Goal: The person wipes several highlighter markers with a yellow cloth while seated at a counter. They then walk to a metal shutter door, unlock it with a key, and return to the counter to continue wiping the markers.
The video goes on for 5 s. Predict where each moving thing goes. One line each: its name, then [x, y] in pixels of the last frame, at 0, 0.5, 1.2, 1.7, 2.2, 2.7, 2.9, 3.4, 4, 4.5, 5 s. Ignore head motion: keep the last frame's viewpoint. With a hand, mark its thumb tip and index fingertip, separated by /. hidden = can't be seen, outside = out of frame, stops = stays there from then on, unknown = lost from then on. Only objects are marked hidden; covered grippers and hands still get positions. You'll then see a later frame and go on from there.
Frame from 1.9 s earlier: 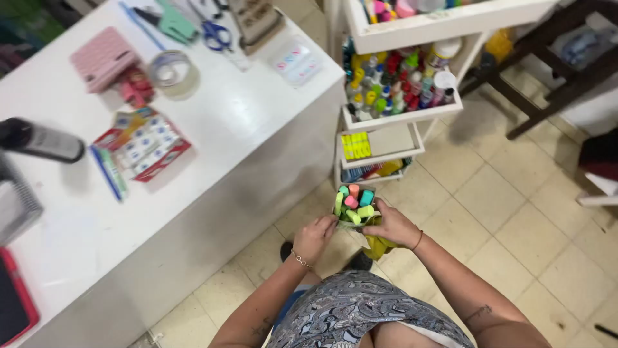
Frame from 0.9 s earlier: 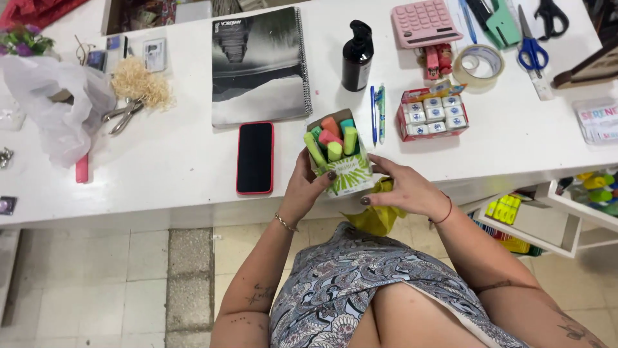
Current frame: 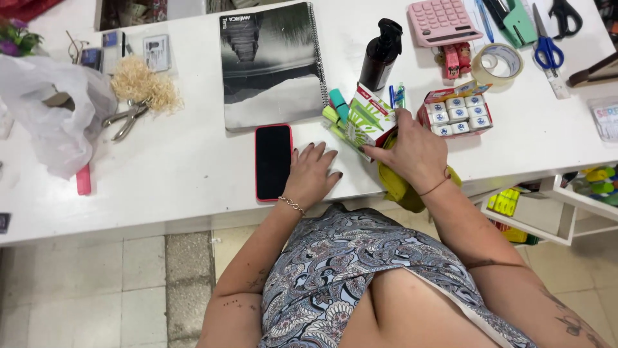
green and white cardboard box: [372, 118] [372, 126] [343, 149] [287, 139] [275, 137] [313, 143] [307, 131] [312, 113] [329, 131] [320, 125] [316, 135]
yellow cloth: [404, 189] [391, 192] [364, 212] [314, 218] [309, 166] [344, 157] [338, 161] [336, 162] [348, 184] [359, 176] [357, 171]
phone in red case: [273, 161] [276, 162] [228, 167] stops
teal highlighter: [340, 103] [311, 99] [303, 96] stops
pink highlighter: [345, 114] [339, 96] stops
left hand: [339, 176]/[336, 152] [295, 158]/[289, 133] [247, 158]/[241, 141] [296, 173]/[289, 140] [287, 164]/[282, 148] [295, 155]/[320, 149] [287, 135]/[320, 134] [284, 126]/[328, 124] [333, 164]/[310, 128] [317, 149]/[307, 133] [324, 164]/[295, 123]
right hand: [363, 149]/[401, 116] [367, 156]/[406, 116] [353, 183]/[393, 142] [310, 184]/[344, 134] [309, 165]/[299, 148] [350, 141]/[338, 126] [343, 144]/[329, 128] [332, 145]/[323, 138] [346, 151]/[349, 142] [372, 131]/[365, 116] [369, 149]/[346, 148]

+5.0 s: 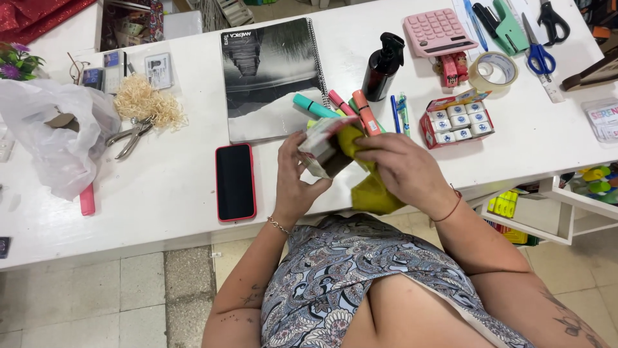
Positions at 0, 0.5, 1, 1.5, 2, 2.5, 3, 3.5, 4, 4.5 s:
green and white cardboard box: [330, 146] [343, 158] [289, 106] [272, 95] stops
yellow cloth: [369, 179] [373, 201] [380, 172] [386, 171] [386, 168] [355, 175] [325, 199] [296, 205] [301, 204] [320, 183]
phone in red case: [235, 182] [235, 182] [235, 182] [235, 182] [235, 182] [235, 182] [235, 182] [202, 177] stops
yellow highlighter: [334, 130] [334, 130] [334, 130] [334, 130] [334, 130] [330, 168] [305, 166] [284, 169] [289, 166] [295, 172]
left hand: [333, 173]/[304, 134] [341, 197]/[320, 144] [306, 141]/[262, 112] [271, 131]/[246, 95] [317, 134]/[326, 117] [339, 176]/[339, 159] [282, 174]/[269, 151] [227, 176]/[202, 152] [285, 169]/[287, 152] [281, 154]/[302, 161]
right hand: [379, 157]/[357, 156] [376, 146]/[361, 128] [387, 150]/[381, 125] [397, 151]/[393, 127] [395, 150]/[390, 125] [354, 170]/[347, 139] [321, 184]/[316, 153] [299, 189]/[298, 160] [295, 188]/[295, 161] [325, 162]/[324, 133]

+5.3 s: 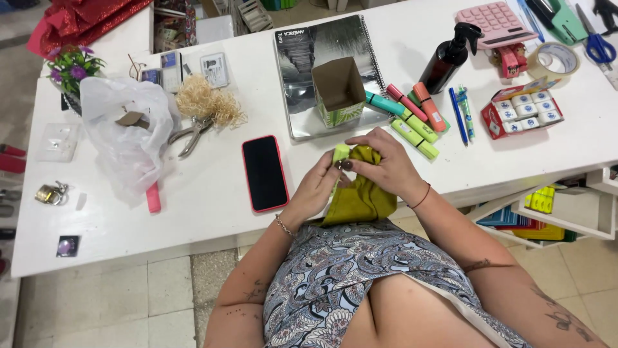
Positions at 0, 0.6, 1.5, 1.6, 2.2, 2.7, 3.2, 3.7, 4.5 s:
yellow cloth: [359, 191] [360, 193] [376, 187] [372, 189] [373, 188] [370, 181] [360, 184] [378, 190] [397, 191]
yellow highlighter: [340, 158] [337, 163] [343, 167] [355, 172] [352, 177] [336, 171] [334, 155] [338, 161] [361, 165]
left hand: [337, 164]/[347, 149] [350, 168]/[341, 142] [364, 166]/[342, 149] [362, 168]/[353, 157] [368, 169]/[354, 146] [343, 150]/[334, 140] [332, 132]/[322, 129] [354, 151]/[335, 136] [376, 184]/[357, 130]
right hand: [349, 165]/[349, 141] [353, 158]/[354, 143] [367, 159]/[357, 139] [362, 156]/[356, 140] [372, 147]/[362, 142] [365, 149]/[364, 134] [350, 174]/[355, 156] [370, 159]/[361, 142] [372, 166]/[365, 152]

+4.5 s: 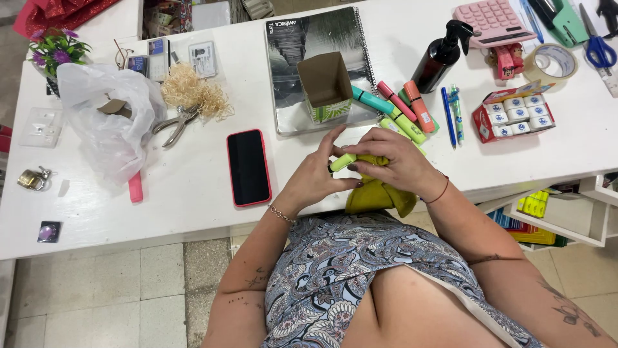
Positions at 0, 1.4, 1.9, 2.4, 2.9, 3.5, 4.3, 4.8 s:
yellow cloth: [377, 191] [380, 176] [373, 183] [377, 193] [379, 187] [374, 173] [360, 182] [355, 182]
yellow highlighter: [341, 163] [334, 75] [332, 72] [315, 84] stops
yellow highlighter: [398, 132] [398, 132] [398, 132] [398, 132] [409, 122] [370, 140] [359, 131] [338, 129]
left hand: [357, 183]/[341, 127] [326, 68]/[325, 57] [333, 69]/[333, 63] [393, 143]/[403, 133] [395, 135]/[403, 118] [369, 164]/[373, 144] [362, 143]/[357, 132] [351, 134]/[339, 116]
right hand: [353, 165]/[347, 150] [367, 138]/[366, 131] [357, 158]/[357, 152] [376, 180]/[378, 180] [376, 180]/[374, 157] [373, 152]/[388, 122] [360, 157]/[369, 148] [359, 158]/[353, 146]

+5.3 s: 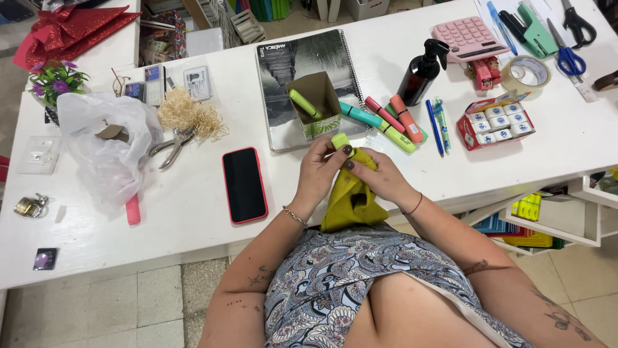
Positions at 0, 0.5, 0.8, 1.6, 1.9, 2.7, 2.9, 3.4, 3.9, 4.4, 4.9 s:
yellow cloth: [351, 193] [353, 193] [359, 184] [362, 183] [359, 182] [358, 188] [356, 189] [359, 187] [362, 187] [362, 184] [353, 190]
yellow highlighter: [343, 146] [316, 139] [355, 146] [346, 154] [331, 154] [337, 153] [335, 148] [341, 147] [341, 149] [334, 146] [330, 154]
left hand: [347, 149]/[343, 149] [300, 132]/[307, 128] [345, 160]/[348, 145] [355, 165]/[354, 146] [346, 158]/[338, 143] [348, 157]/[342, 145] [339, 150]/[334, 141] [343, 151]/[344, 142] [347, 152]/[346, 142] [350, 156]/[345, 139] [346, 163]/[340, 149]
right hand: [347, 165]/[350, 168] [352, 173]/[354, 162] [356, 161]/[360, 140] [366, 152]/[367, 141] [372, 147]/[366, 126] [364, 160]/[360, 136] [359, 164]/[353, 143] [362, 161]/[359, 141] [366, 159]/[364, 140] [371, 143]/[373, 128] [359, 166]/[349, 145]

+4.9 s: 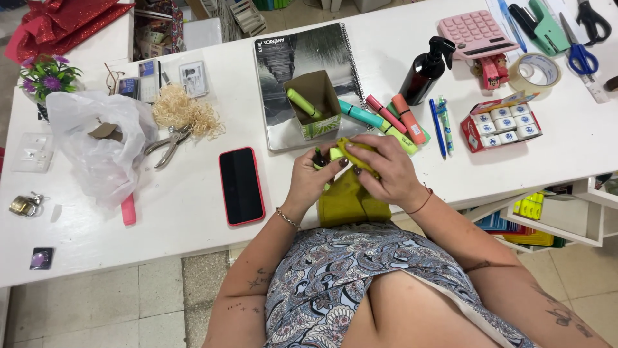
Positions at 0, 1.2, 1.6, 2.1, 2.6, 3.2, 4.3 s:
yellow highlighter: [323, 166] [329, 168] [329, 163] [341, 162] [339, 159] [338, 143] [328, 139]
left hand: [345, 164]/[339, 149] [348, 162]/[343, 144] [348, 158]/[341, 136] [350, 166]/[342, 130] [347, 166]/[338, 133] [343, 151]/[341, 135] [310, 140]/[304, 126]
right hand: [358, 168]/[348, 147] [371, 147]/[353, 149] [359, 156]/[364, 136] [347, 166]/[350, 143] [348, 165]/[350, 148] [348, 161]/[348, 128] [363, 153]/[369, 133]

